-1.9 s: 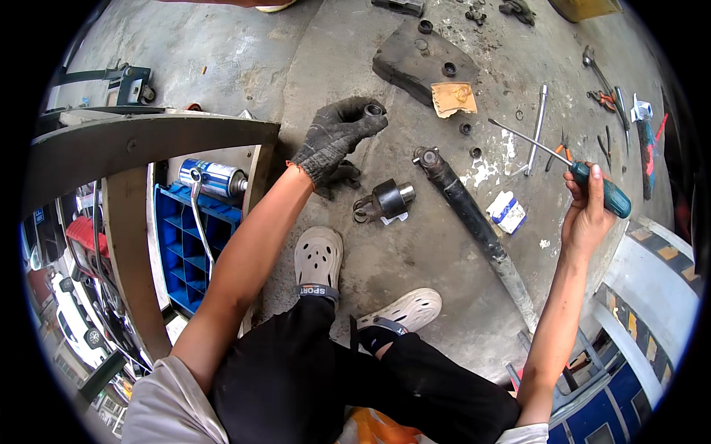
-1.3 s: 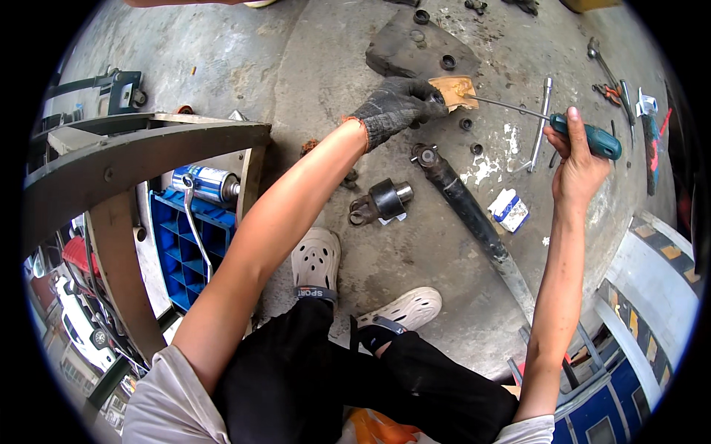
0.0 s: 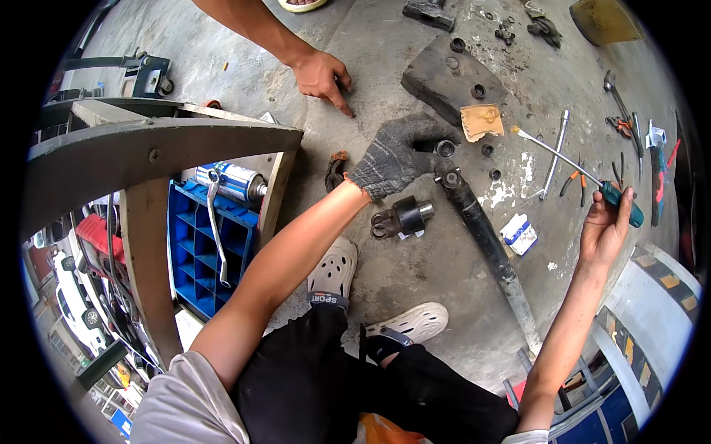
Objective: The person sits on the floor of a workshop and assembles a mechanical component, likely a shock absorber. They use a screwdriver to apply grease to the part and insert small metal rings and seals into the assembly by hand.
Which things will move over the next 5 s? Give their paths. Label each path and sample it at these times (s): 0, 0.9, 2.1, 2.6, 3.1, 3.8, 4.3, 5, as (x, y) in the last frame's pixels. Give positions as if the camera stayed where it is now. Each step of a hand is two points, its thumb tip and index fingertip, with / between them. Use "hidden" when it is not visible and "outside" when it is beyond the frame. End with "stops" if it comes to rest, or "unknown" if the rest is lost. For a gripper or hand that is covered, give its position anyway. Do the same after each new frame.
green-handled screwdriver: (595, 181) (555, 191) (347, 98) (296, 56) (273, 50) (284, 70) (386, 130) (448, 197)
small metal bearing cup: (446, 149) (453, 228) (389, 112) (343, 67) (323, 60) (332, 87) (413, 169) (454, 239)
left hand: (448, 168)/(451, 139) (449, 241)/(466, 215) (405, 127)/(395, 99) (364, 84)/(349, 54) (350, 81)/(334, 51) (347, 101)/(337, 68) (420, 194)/(425, 157) (446, 251)/(469, 224)
right hand: (629, 197)/(620, 186) (583, 204)/(563, 194) (364, 233)/(341, 198) (375, 181)/(376, 182) (358, 130)/(364, 127) (399, 188)/(400, 181) (417, 283)/(423, 281) (468, 273)/(482, 268)

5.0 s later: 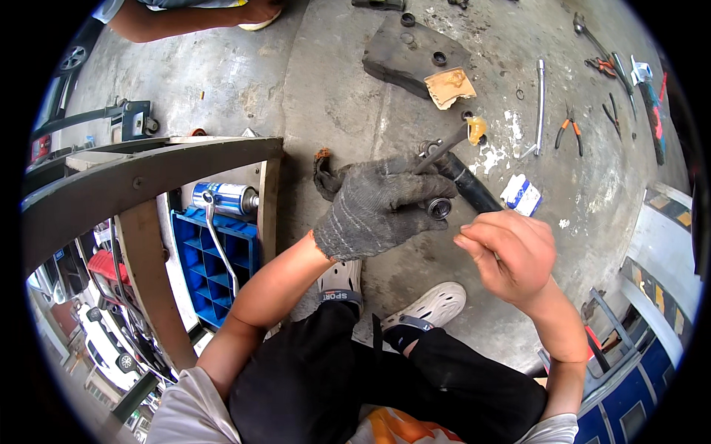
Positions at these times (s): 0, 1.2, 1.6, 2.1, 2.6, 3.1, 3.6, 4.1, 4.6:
green-handled screwdriver: (422, 165) (447, 180) (449, 174) (441, 164) (426, 169) (400, 130) (411, 144) (555, 134) (644, 176)
small metal bearing cup: (439, 208) (446, 221) (446, 220) (447, 214) (442, 223) (424, 168) (433, 210) (411, 225) (431, 175)
left hand: (433, 221)/(450, 188) (444, 237)/(457, 205) (439, 239)/(458, 206) (441, 235)/(456, 199) (441, 249)/(451, 210) (431, 209)/(440, 158) (434, 256)/(461, 198) (422, 230)/(441, 215) (431, 208)/(441, 166)
right hand: (459, 239)/(472, 231) (464, 235)/(463, 225) (469, 236)/(461, 227) (475, 238)/(461, 221) (473, 247)/(489, 246) (452, 243)/(426, 227) (503, 205)/(470, 189) (590, 183)/(551, 149) (661, 230)/(654, 187)

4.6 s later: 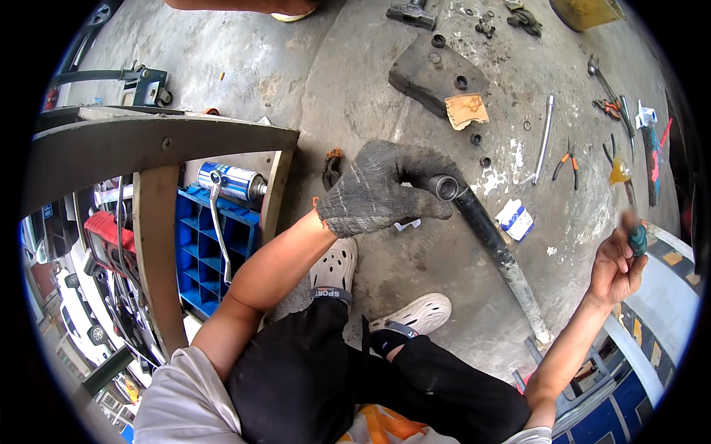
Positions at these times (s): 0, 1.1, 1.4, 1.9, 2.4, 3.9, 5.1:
green-handled screwdriver: (632, 211) (574, 228) (574, 227) (579, 229) (579, 230) (580, 258) (564, 147)
small metal bearing cup: (446, 188) (462, 212) (461, 210) (457, 202) (457, 201) (451, 181) (424, 143)
left hand: (442, 217)/(455, 181) (450, 239)/(473, 196) (450, 233)/(471, 194) (451, 226)/(469, 182) (451, 225)/(467, 185) (448, 205)/(459, 170) (426, 161)/(429, 141)
right hand: (644, 260)/(640, 222) (619, 253)/(629, 221) (621, 251)/(631, 218) (627, 259)/(639, 226) (627, 264)/(639, 228) (608, 325)/(636, 324) (602, 182)/(607, 163)

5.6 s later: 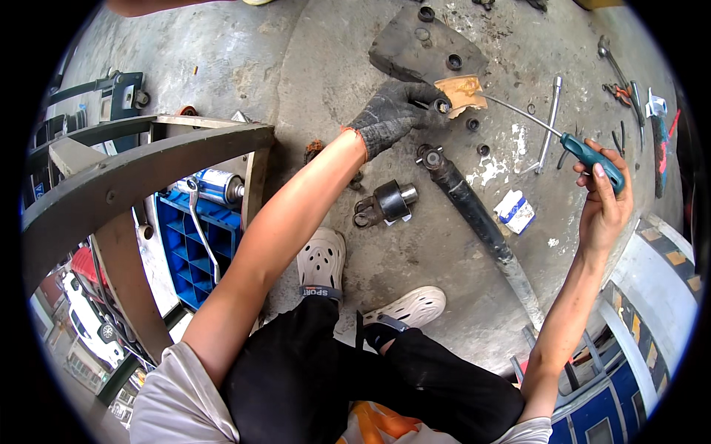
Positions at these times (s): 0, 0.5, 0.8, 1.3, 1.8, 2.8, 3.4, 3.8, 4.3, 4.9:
green-handled screwdriver: (557, 133) (551, 127) (556, 129) (584, 159) (582, 245) (533, 299) (482, 324) (489, 322) (584, 292) (574, 249)
small metal bearing cup: (442, 107) (445, 105) (443, 106) (414, 111) (425, 140) (426, 142) (417, 132) (420, 133) (413, 129) (421, 132)
left hand: (441, 123)/(442, 104) (443, 121)/(442, 103) (446, 120)/(443, 101) (422, 130)/(417, 106) (426, 165)/(433, 127) (429, 167)/(435, 125) (419, 155)/(422, 114) (426, 155)/(426, 113) (426, 158)/(424, 109) (428, 161)/(426, 110)
right hand: (601, 166)/(603, 147) (595, 159)/(596, 140) (605, 166)/(604, 144) (633, 214)/(631, 185) (629, 315)/(646, 277) (541, 371)/(574, 373) (480, 391)/(477, 408) (486, 389)/(486, 402) (595, 376)/(629, 352) (623, 313)/(636, 273)

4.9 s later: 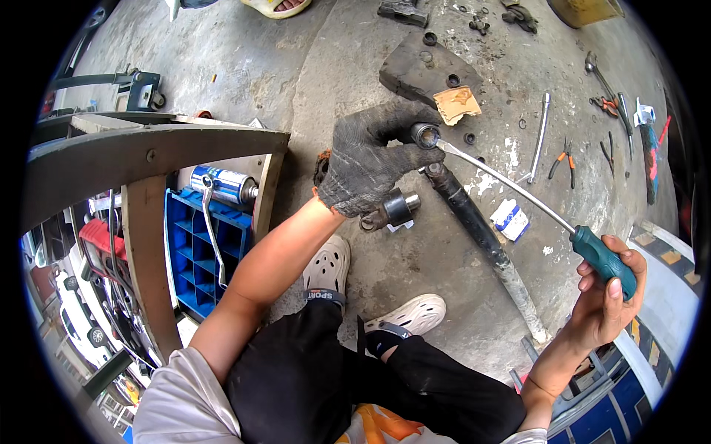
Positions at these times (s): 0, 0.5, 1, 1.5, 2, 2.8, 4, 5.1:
green-handled screwdriver: (561, 221) (479, 225) (400, 237) (397, 238) (423, 247) stops
small metal bearing cup: (427, 135) (360, 109) (369, 123) (413, 193) (435, 213) (446, 212) (449, 213) (453, 212)
left hand: (432, 160)/(431, 117) (371, 131)/(369, 99) (379, 147)/(378, 110) (413, 207)/(426, 178) (426, 228)/(445, 199) (441, 234)/(449, 196) (442, 225)/(457, 198) (451, 235)/(468, 205)
right hand: (617, 282)/(624, 248) (525, 235)/(514, 226) (427, 266)/(425, 251) (415, 260)/(426, 252) (471, 278)/(458, 240) (462, 243)/(476, 218) (469, 248)/(461, 218) (494, 246)/(485, 228)

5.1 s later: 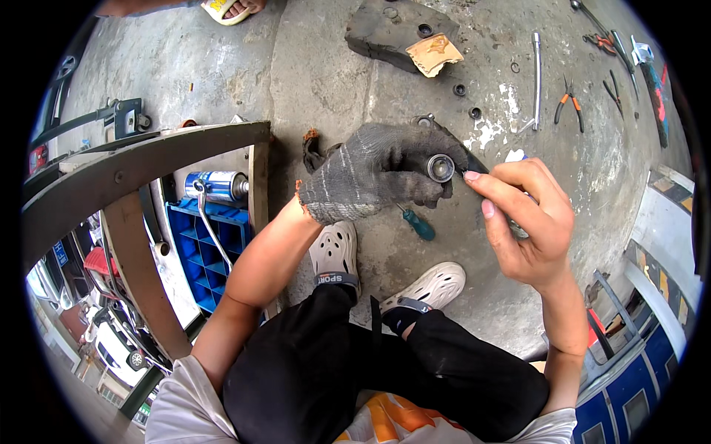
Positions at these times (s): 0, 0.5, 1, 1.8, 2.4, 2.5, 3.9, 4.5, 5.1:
green-handled screwdriver: (403, 211) (403, 211) (403, 211) (403, 211) (403, 211) (403, 211) (403, 211) (397, 207) (505, 183)
small metal bearing cup: (441, 168) (447, 194) (450, 198) (437, 201) (438, 183) (439, 182) (433, 174) (381, 86) (371, 71)
left hand: (442, 194)/(458, 157) (437, 206)/(457, 172) (437, 208)/(455, 180) (427, 207)/(451, 191) (418, 190)/(445, 165) (419, 192)/(445, 166) (419, 189)/(442, 162) (383, 102)/(386, 84) (375, 83)/(378, 69)
right hand: (496, 201)/(480, 180) (467, 200)/(457, 176) (459, 212)/(470, 161) (481, 224)/(457, 203) (474, 214)/(454, 193) (474, 215)/(454, 194) (488, 208)/(476, 198) (423, 223)/(436, 195) (557, 214)/(580, 183)

